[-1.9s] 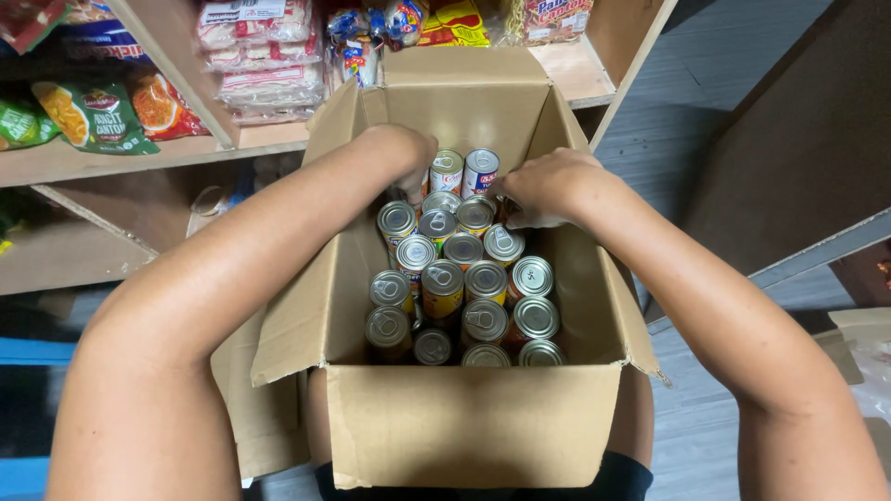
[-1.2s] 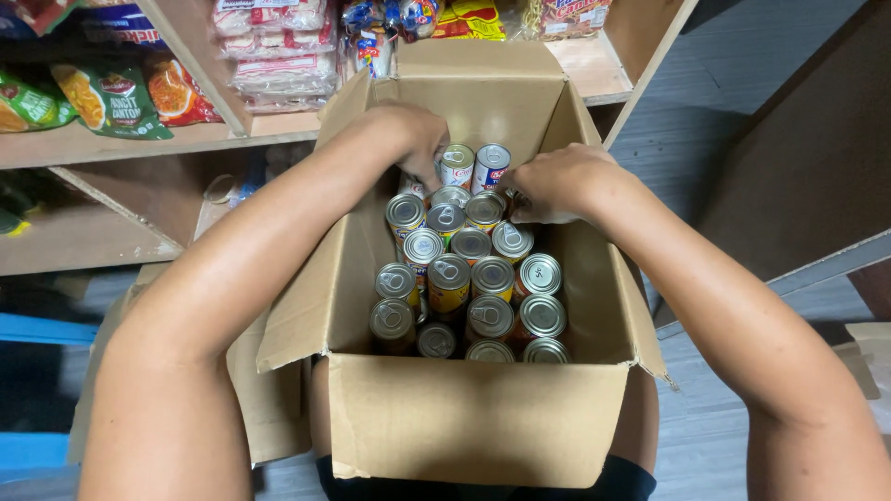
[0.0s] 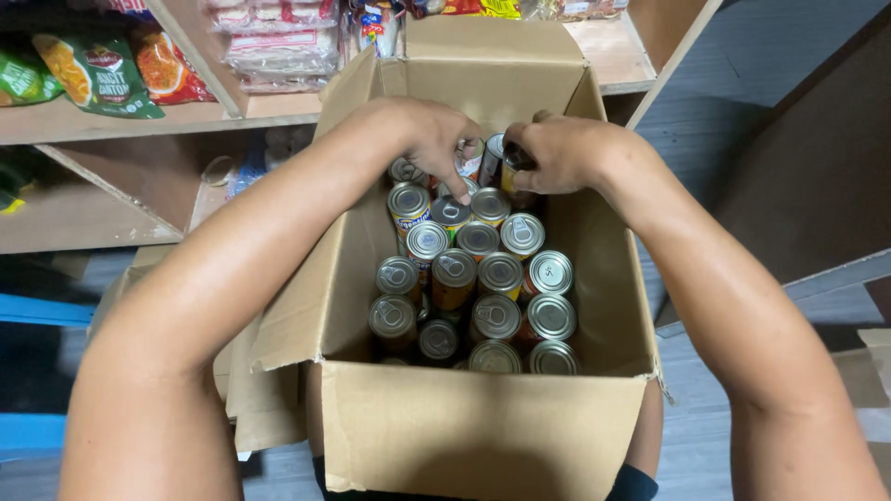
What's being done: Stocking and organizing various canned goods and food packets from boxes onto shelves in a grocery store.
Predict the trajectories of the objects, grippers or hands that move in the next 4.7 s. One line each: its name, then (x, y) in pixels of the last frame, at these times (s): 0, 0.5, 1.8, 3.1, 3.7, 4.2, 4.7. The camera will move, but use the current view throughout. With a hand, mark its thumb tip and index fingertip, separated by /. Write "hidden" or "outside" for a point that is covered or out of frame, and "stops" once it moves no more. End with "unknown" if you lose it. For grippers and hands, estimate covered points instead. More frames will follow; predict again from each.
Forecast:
yellow Wow Ulam can: (515, 163) (497, 137) hidden hidden hidden hidden hidden
left hand: (455, 206)/(454, 161) (503, 191)/(492, 145) unknown
right hand: (519, 191)/(509, 150) (509, 138)/(510, 116) unknown

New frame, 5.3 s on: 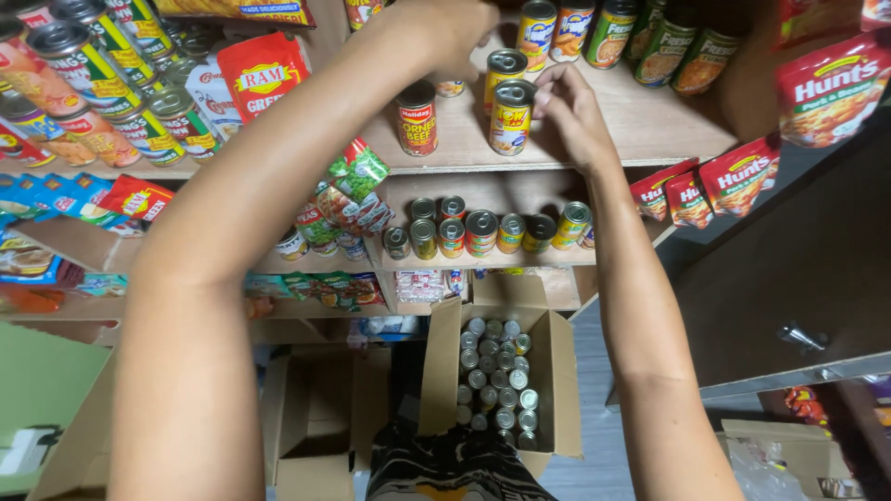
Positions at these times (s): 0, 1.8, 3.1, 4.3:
yellow Wow Ulam menudo can: (451, 85) hidden (460, 114) (460, 114)
right hand: (538, 94)/(540, 87) (568, 60)/(552, 82) (540, 81)/(537, 78) (542, 74)/(536, 81)

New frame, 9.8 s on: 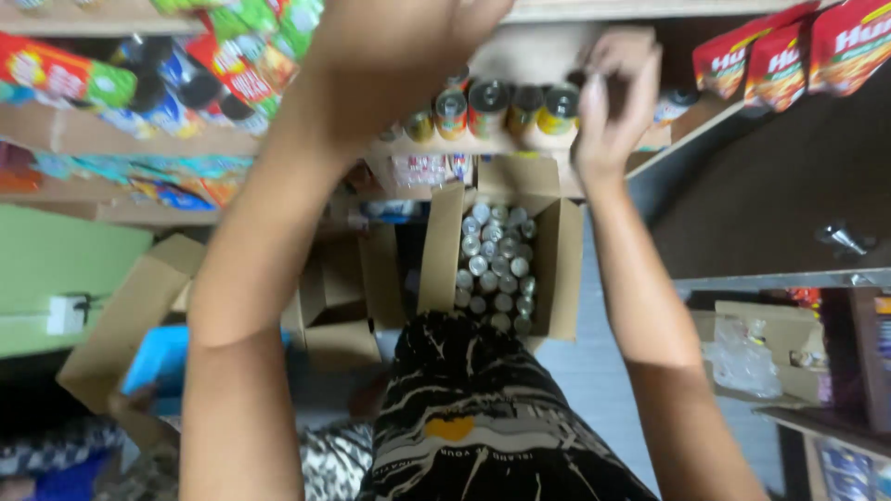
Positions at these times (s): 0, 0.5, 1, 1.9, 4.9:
left hand: (460, 65)/(484, 39) (451, 299)/(445, 278) (458, 330)/(447, 293) (495, 304)/(475, 259) outside
right hand: (583, 81)/(592, 67) (496, 316)/(500, 302) (484, 321)/(477, 313) (508, 258)/(497, 248) unknown

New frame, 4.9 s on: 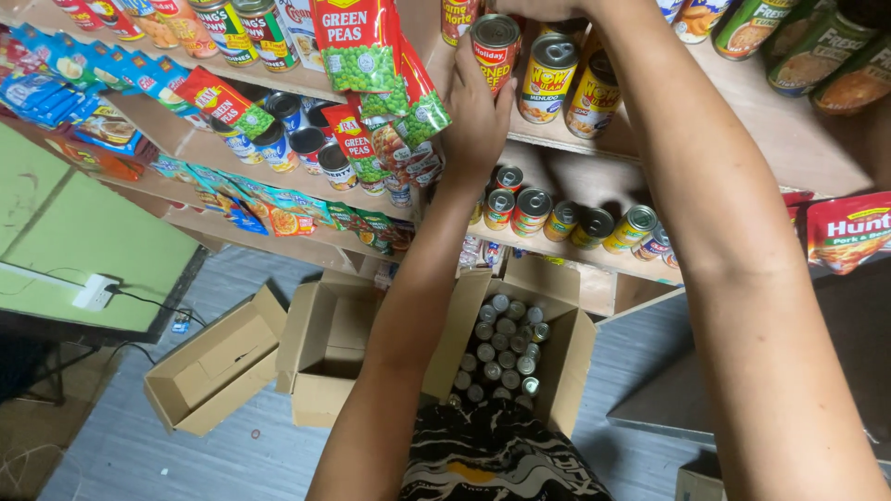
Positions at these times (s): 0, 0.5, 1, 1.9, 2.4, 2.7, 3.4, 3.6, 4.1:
red Holiday corned beef can: (493, 53) (492, 56) (498, 70) hidden hidden hidden hidden hidden (488, 104)
yellow and blue Argentina can: hidden hidden hidden hidden hidden hidden (538, 342) (559, 342) (570, 345)
left hand: (511, 80)/(463, 31) (512, 81)/(463, 34) (513, 81)/(471, 42) (468, 381)/(472, 359) (471, 411)/(472, 388) (465, 394)/(463, 372) (549, 366)/(535, 317) (569, 370)/(552, 318) (584, 375)/(562, 321)

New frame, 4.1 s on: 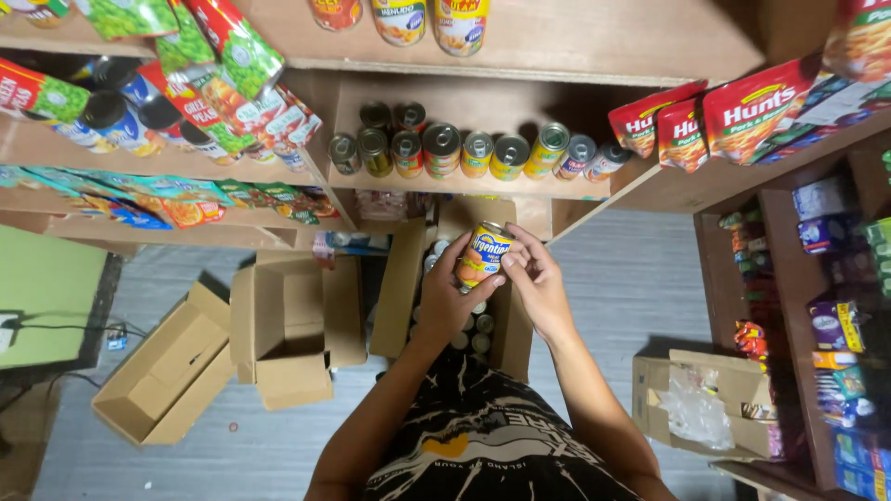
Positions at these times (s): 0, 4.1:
yellow and blue Argentina can: (483, 256) outside
right hand: (506, 258)/(507, 227) outside

